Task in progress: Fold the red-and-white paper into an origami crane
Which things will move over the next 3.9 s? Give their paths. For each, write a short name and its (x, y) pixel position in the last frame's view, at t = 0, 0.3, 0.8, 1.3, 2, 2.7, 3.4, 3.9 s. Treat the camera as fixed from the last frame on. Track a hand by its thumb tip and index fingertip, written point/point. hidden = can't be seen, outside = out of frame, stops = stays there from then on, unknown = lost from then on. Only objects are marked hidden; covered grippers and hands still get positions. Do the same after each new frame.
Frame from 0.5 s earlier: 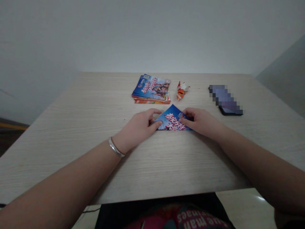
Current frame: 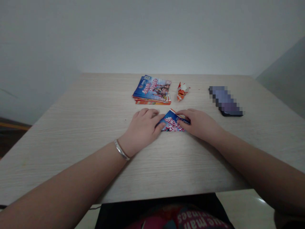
printed paper sheet with blue and red-white sides: (172, 122) (171, 122) (171, 121) (173, 124) (174, 123) (174, 123) (175, 123) (170, 130)
left hand: (166, 124)/(165, 116) (166, 125)/(164, 115) (164, 123)/(163, 116) (168, 123)/(167, 111) (167, 122)/(171, 110) (167, 121)/(173, 113) (167, 122)/(174, 112) (162, 121)/(168, 114)
right hand: (178, 121)/(175, 115) (178, 121)/(176, 115) (175, 121)/(177, 116) (176, 124)/(175, 115) (172, 117)/(170, 119) (173, 114)/(175, 118) (175, 113)/(177, 118) (166, 116)/(170, 120)

